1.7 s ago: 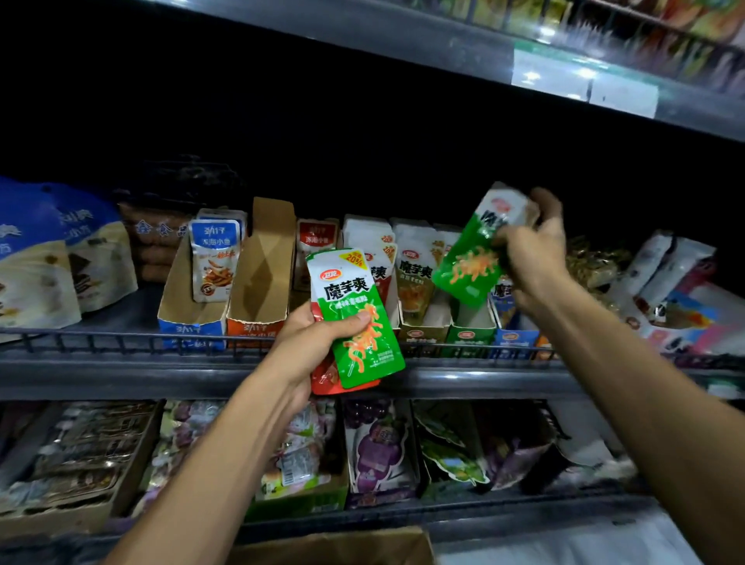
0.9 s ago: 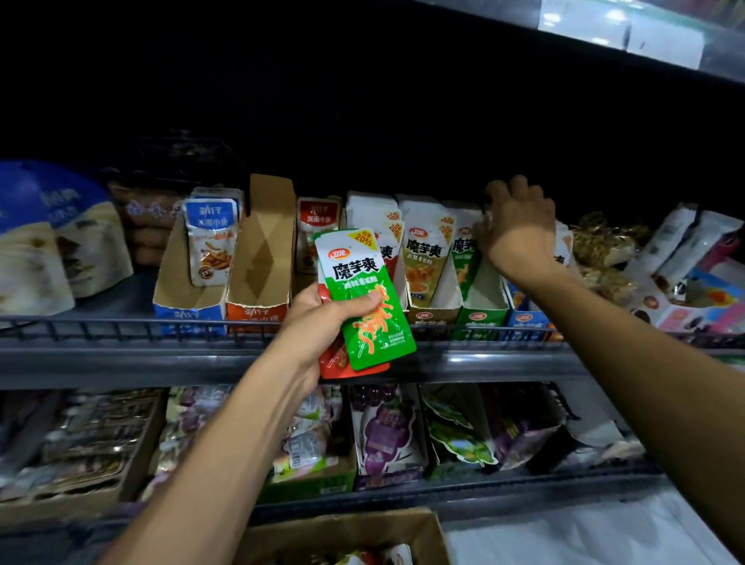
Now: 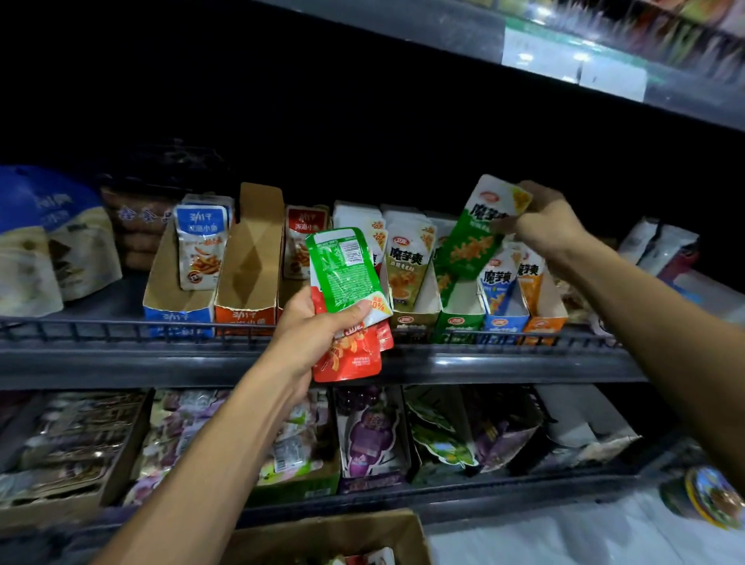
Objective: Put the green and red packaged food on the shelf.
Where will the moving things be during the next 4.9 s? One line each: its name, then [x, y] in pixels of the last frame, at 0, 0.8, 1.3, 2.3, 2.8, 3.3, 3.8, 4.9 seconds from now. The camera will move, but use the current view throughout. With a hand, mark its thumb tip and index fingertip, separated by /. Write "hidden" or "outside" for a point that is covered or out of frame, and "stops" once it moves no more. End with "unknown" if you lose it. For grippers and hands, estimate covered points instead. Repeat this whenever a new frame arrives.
green snack pouch: [480, 230] [427, 260] [427, 260] hidden hidden hidden hidden hidden
green snack pouch: [347, 276] [348, 272] [349, 278] [447, 264] [447, 257] stops
red snack pouch: [347, 346] [344, 345] [353, 340] [337, 309] [358, 308] [374, 267] [362, 269] hidden
red snack pouch: hidden hidden hidden [372, 317] [331, 363] [307, 297] [291, 291] [361, 271]
left hand: [372, 305]/[357, 285] [372, 302]/[358, 284] [357, 285]/[365, 296] [342, 297]/[350, 294] [369, 309]/[350, 280] [318, 290]/[307, 272] [301, 279]/[289, 266] [308, 286]/[308, 267]
right hand: [489, 224]/[495, 199] [401, 283]/[389, 248] [394, 294]/[393, 289] [465, 242]/[470, 220] [356, 290]/[369, 285] [382, 262]/[387, 250] [366, 265]/[380, 247] [371, 266]/[383, 245]

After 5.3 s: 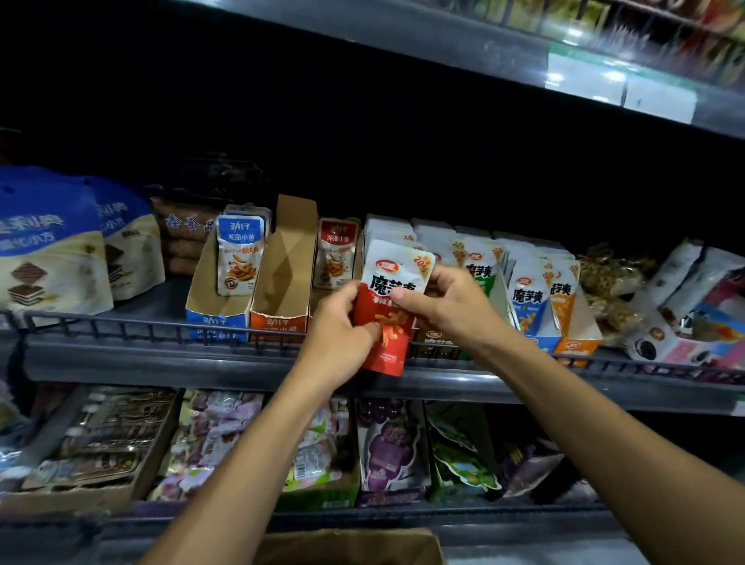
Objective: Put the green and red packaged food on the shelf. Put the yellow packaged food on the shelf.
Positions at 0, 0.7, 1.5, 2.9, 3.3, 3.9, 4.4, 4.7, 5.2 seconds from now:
red snack pouch: [390, 305] [393, 286] [392, 276] stops
left hand: [383, 318]/[391, 289] [373, 344]/[381, 304] [361, 414]/[331, 341] outside outside outside outside outside outside
right hand: [393, 288]/[394, 284] [400, 279]/[412, 263] [369, 426]/[408, 360] outside outside outside outside outside outside

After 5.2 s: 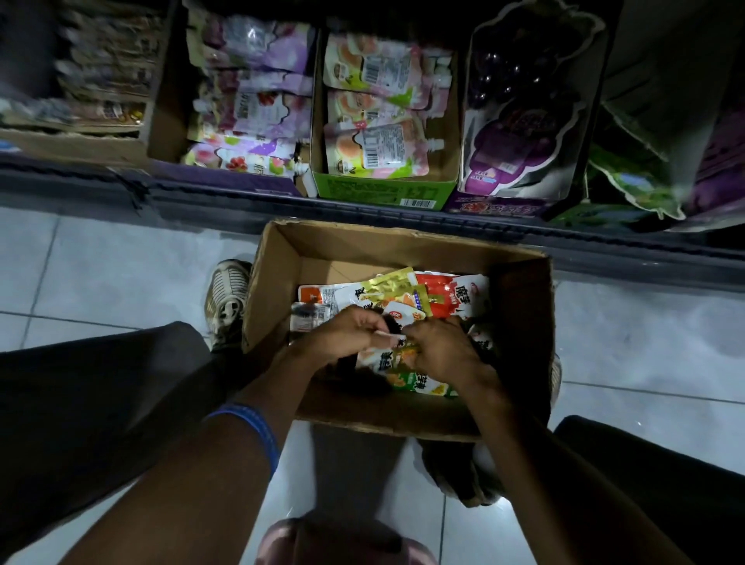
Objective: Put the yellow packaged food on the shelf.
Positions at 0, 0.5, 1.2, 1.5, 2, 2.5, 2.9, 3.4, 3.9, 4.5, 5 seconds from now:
yellow snack pouch: hidden hidden hidden [436, 301] [418, 313] [391, 266] outside hidden hidden hidden hidden
left hand: [392, 344]/[392, 343] [374, 307]/[375, 286] [373, 297]/[384, 286] [394, 301]/[395, 274] [417, 314]/[420, 310] [412, 244]/[371, 213] [552, 6]/outside unknown
right hand: [404, 351]/[394, 324] [449, 326]/[448, 322] [438, 288]/[431, 274] [437, 311]/[434, 310] [417, 325]/[420, 296] [463, 269]/[434, 245] outside unknown

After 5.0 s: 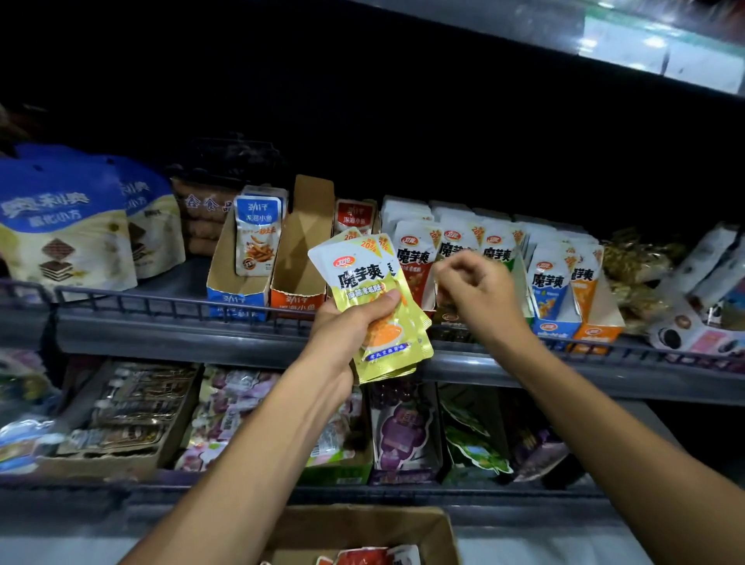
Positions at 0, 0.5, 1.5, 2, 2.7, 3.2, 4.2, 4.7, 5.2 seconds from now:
yellow snack pouch: [371, 306] [411, 269] [460, 263] [456, 263] [458, 252] hidden hidden hidden hidden
yellow snack pouch: hidden [403, 334] [382, 292] [392, 300] [396, 297] [487, 236] [465, 238] hidden hidden
yellow snack pouch: hidden hidden hidden hidden hidden [374, 282] [416, 291] [487, 241] [460, 263]
yellow snack pouch: hidden hidden hidden hidden hidden [388, 346] [386, 322] [382, 307] [381, 300]
left hand: [403, 298]/[389, 289] [396, 293]/[384, 280] [373, 292]/[372, 283] [385, 297]/[383, 294] [390, 292]/[382, 284] [378, 292]/[384, 279] [411, 299]/[408, 282] [391, 296]/[389, 282] [387, 290]/[388, 276]
right hand: [434, 270]/[433, 274] [412, 301]/[414, 295] [472, 272]/[494, 247] [458, 336]/[453, 326] [447, 281]/[439, 276] [504, 251]/[502, 245] [415, 272]/[423, 268] [499, 239]/[505, 239] [460, 306]/[453, 286]

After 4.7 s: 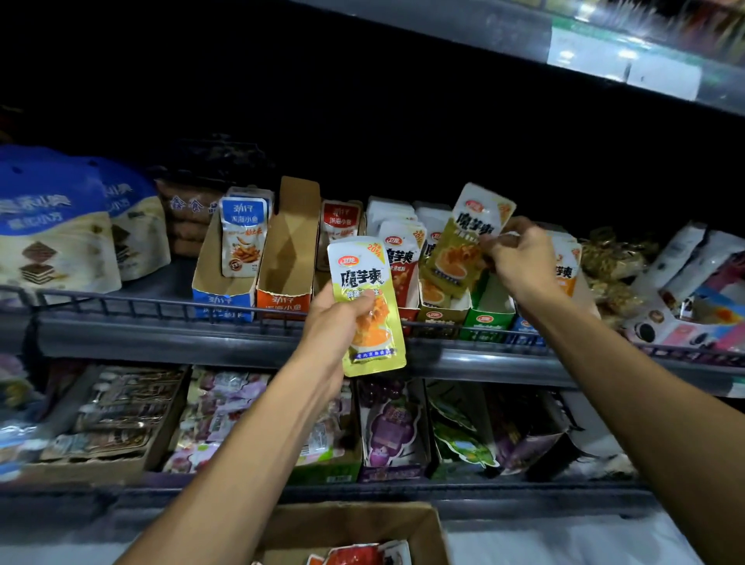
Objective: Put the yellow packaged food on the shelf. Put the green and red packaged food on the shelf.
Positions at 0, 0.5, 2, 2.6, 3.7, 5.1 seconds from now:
yellow snack pouch: [468, 240] [442, 262] hidden hidden hidden hidden
yellow snack pouch: [365, 305] [364, 298] [444, 267] [445, 259] hidden hidden
yellow snack pouch: hidden hidden [374, 295] [394, 300] [440, 268] hidden
left hand: [374, 295]/[372, 281] [371, 289]/[371, 275] [376, 295]/[374, 267] [385, 305]/[389, 285] [361, 344]/[353, 279] outside/[303, 559]
right hand: [480, 238]/[485, 238] [443, 303]/[436, 285] [455, 267]/[470, 261] [445, 281]/[436, 275] [456, 267]/[480, 255] outside

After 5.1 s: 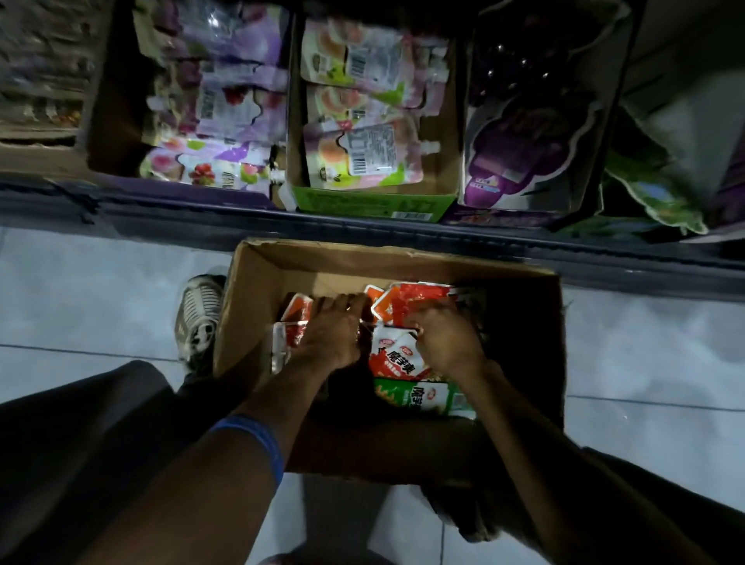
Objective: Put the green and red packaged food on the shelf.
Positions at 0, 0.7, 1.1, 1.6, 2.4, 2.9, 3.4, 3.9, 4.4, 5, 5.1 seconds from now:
bunch of red snack pouches: [410, 303] [426, 334] [431, 326] [393, 366] [302, 363] [301, 352] [325, 355] [341, 333] [322, 335] stops
green snack pouch: [412, 395] [412, 395] [412, 395] [412, 395] [386, 397] [363, 393] [421, 323] [363, 361] [338, 367] stops
green snack pouch with barcode: [462, 402] [462, 402] [462, 402] [462, 402] [462, 402] [462, 402] [462, 402] [472, 386] [444, 373] [446, 384] [433, 380]
left hand: [360, 344]/[360, 289] [362, 349]/[354, 315] [413, 328]/[407, 292] [390, 399]/[397, 343] [308, 381]/[323, 379] [323, 362]/[323, 341] [368, 328]/[351, 319] [379, 372]/[380, 355] [369, 364]/[353, 354] [353, 363]/[341, 348] [357, 367]/[337, 348]
right hand: [419, 333]/[402, 309] [434, 355]/[434, 330] [441, 346]/[426, 302] [403, 341]/[443, 254] [411, 397]/[405, 368] [386, 396]/[380, 366] [434, 365]/[427, 354] [441, 367]/[446, 358] [426, 358]/[473, 347] [434, 368]/[438, 361] [420, 373]/[426, 364]

